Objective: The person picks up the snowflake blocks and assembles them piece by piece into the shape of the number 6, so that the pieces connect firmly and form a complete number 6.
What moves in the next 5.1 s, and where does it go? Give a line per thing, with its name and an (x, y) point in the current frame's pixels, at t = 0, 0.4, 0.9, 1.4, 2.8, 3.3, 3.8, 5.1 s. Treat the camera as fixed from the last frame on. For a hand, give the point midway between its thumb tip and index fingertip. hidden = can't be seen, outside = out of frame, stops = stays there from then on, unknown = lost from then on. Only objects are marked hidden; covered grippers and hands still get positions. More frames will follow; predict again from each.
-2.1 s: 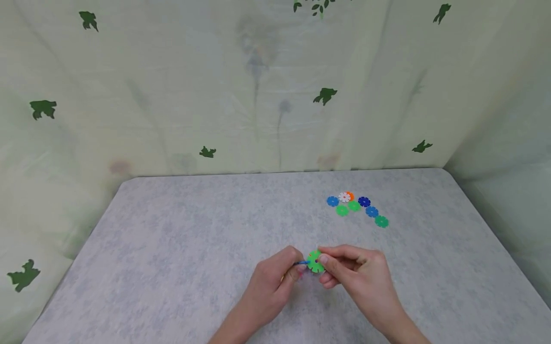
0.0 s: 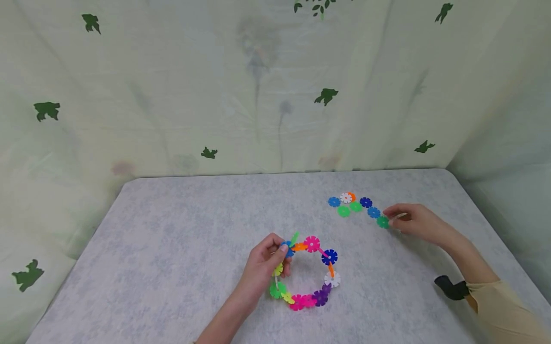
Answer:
multicolored snowflake block assembly: (304, 273) (305, 275) (305, 280) (311, 280) (313, 286) (312, 288) (314, 290) (309, 293)
light green snowflake block: (294, 240) (295, 240) (296, 244) (304, 249) (311, 258) (310, 261) (310, 260) (297, 260)
dark green snowflake block: (383, 222) (383, 224) (381, 230) (352, 240) (319, 252) (317, 255) (317, 252) (299, 249)
left hand: (281, 248) (281, 249) (282, 252) (289, 256) (297, 263) (295, 264) (297, 261) (293, 249)
right hand: (377, 219) (373, 223) (371, 225) (348, 230) (320, 246) (318, 252) (316, 247) (359, 222)

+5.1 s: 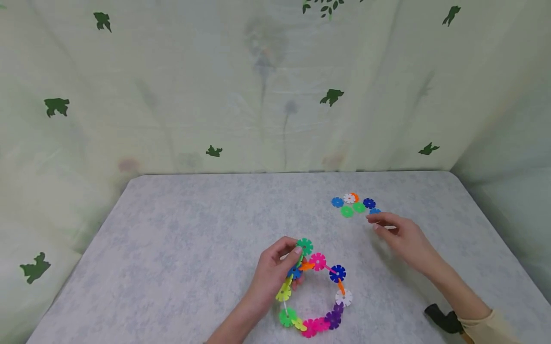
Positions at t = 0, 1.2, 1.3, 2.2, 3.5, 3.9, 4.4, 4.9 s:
multicolored snowflake block assembly: (312, 291) (311, 289) (311, 289) (307, 278) (306, 260) (298, 267) (299, 275) (297, 279)
light green snowflake block: (300, 259) (299, 259) (299, 259) (297, 258) hidden hidden (284, 252) (283, 254)
dark green snowflake block: (305, 247) (304, 246) (304, 245) (303, 244) (309, 258) (298, 246) (289, 237) (289, 239)
light blue snowflake block: (375, 211) (378, 217) (377, 217) (347, 235) (324, 256) (311, 239) (292, 225) (294, 229)
left hand: (296, 247) (295, 247) (295, 246) (293, 245) (301, 261) (294, 248) (279, 237) (279, 238)
right hand: (362, 222) (370, 213) (369, 213) (342, 230) (319, 252) (319, 240) (340, 225) (343, 210)

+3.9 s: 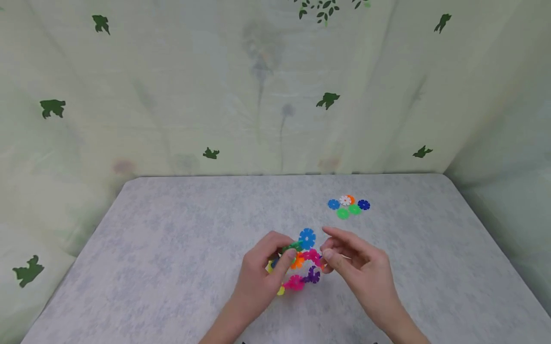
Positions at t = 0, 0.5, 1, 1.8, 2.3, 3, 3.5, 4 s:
multicolored snowflake block assembly: (295, 268) (296, 276) (294, 280) stops
dark green snowflake block: (295, 247) (285, 238) (286, 241) (284, 244) (285, 247) (286, 247) (287, 248) (285, 251)
light blue snowflake block: (307, 238) (290, 225) (291, 229) (290, 231) (291, 235) (294, 235) (292, 239) (289, 241)
light green snowflake block: (343, 214) (343, 214) (343, 214) (344, 215) (335, 220) (304, 226) (300, 229) (295, 229)
left hand: (290, 249) (276, 238) (276, 240) (274, 239) (280, 241) (284, 240) (286, 242) (279, 235)
right hand: (315, 241) (336, 227) (339, 212) (334, 216) (327, 218) (296, 223) (291, 227) (294, 221)

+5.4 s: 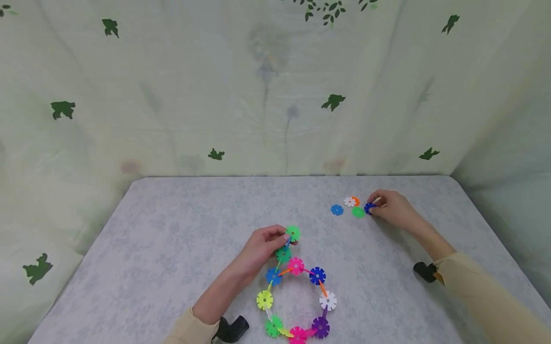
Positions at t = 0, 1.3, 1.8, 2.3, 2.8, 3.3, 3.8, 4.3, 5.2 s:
light green snowflake block: (278, 266) (289, 256) (290, 257) (286, 255) stops
dark green snowflake block: (284, 254) (293, 245) (294, 245) (290, 245) stops
light blue snowflake block: (288, 243) (298, 232) (299, 233) (294, 234) stops
light green snowflake block: (293, 233) (304, 224) (305, 225) (299, 224) stops
navy blue snowflake block: (369, 207) (315, 220) (315, 220) (307, 219) stops
white snowflake block: (350, 202) (350, 202) (350, 202) (350, 202) (350, 202) (349, 200) (346, 203) (329, 215) (319, 217)
left hand: (283, 237) (295, 226) stops
right hand: (361, 207) (308, 222) (305, 224) (341, 216) (343, 199) (341, 201) (340, 205) (323, 212) (315, 218)

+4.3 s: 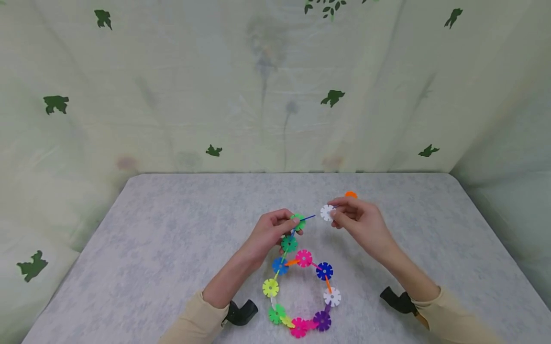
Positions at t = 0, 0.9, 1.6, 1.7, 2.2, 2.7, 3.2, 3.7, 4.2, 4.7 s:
multicolored snowflake block assembly: (299, 282) (298, 279) (296, 275) (295, 275) (291, 275) stops
light green snowflake block: (284, 256) (282, 256) (279, 253) (278, 253) (271, 256) (268, 259) stops
dark green snowflake block: (289, 245) (287, 244) (282, 242) (281, 242) (275, 245) (271, 248) stops
light blue snowflake block: (293, 233) (291, 233) (286, 230) (284, 231) (277, 235) (272, 236) stops
light green snowflake block: (299, 223) (297, 222) (288, 219) (287, 222) (281, 225) (277, 227) stops
navy blue snowflake block: (308, 217) (306, 219) (297, 213) (296, 213) (290, 218) (286, 220) stops
white snowflake block: (328, 213) (318, 215) (306, 208) (304, 208) (299, 213) (294, 215) stops
light blue snowflake block: (335, 206) (335, 206) (335, 206) (335, 206) (335, 206) (336, 207) (325, 208) (309, 212) (303, 211) (300, 214)
left hand: (291, 223) (290, 223) (281, 215) (282, 212) (284, 215) (284, 216) (284, 216) (283, 212) stops
right hand: (322, 210) (313, 216) (330, 207) (334, 205) (330, 204) (329, 205) (319, 208) (305, 215) (298, 215) (295, 217)

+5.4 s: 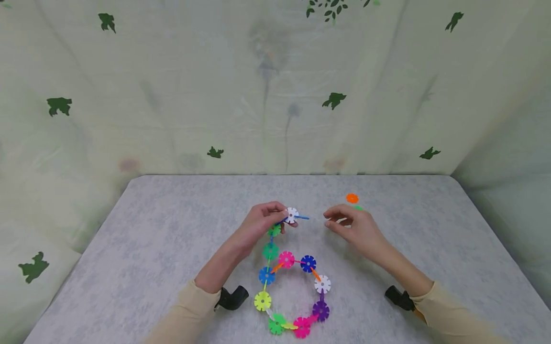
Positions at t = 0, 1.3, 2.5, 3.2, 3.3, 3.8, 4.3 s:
light green snowflake block: (358, 207) (357, 212) (315, 213) (310, 212) (309, 214) stops
right hand: (316, 220) (350, 212) (309, 210) (305, 211) (305, 212) (338, 208) (346, 196)

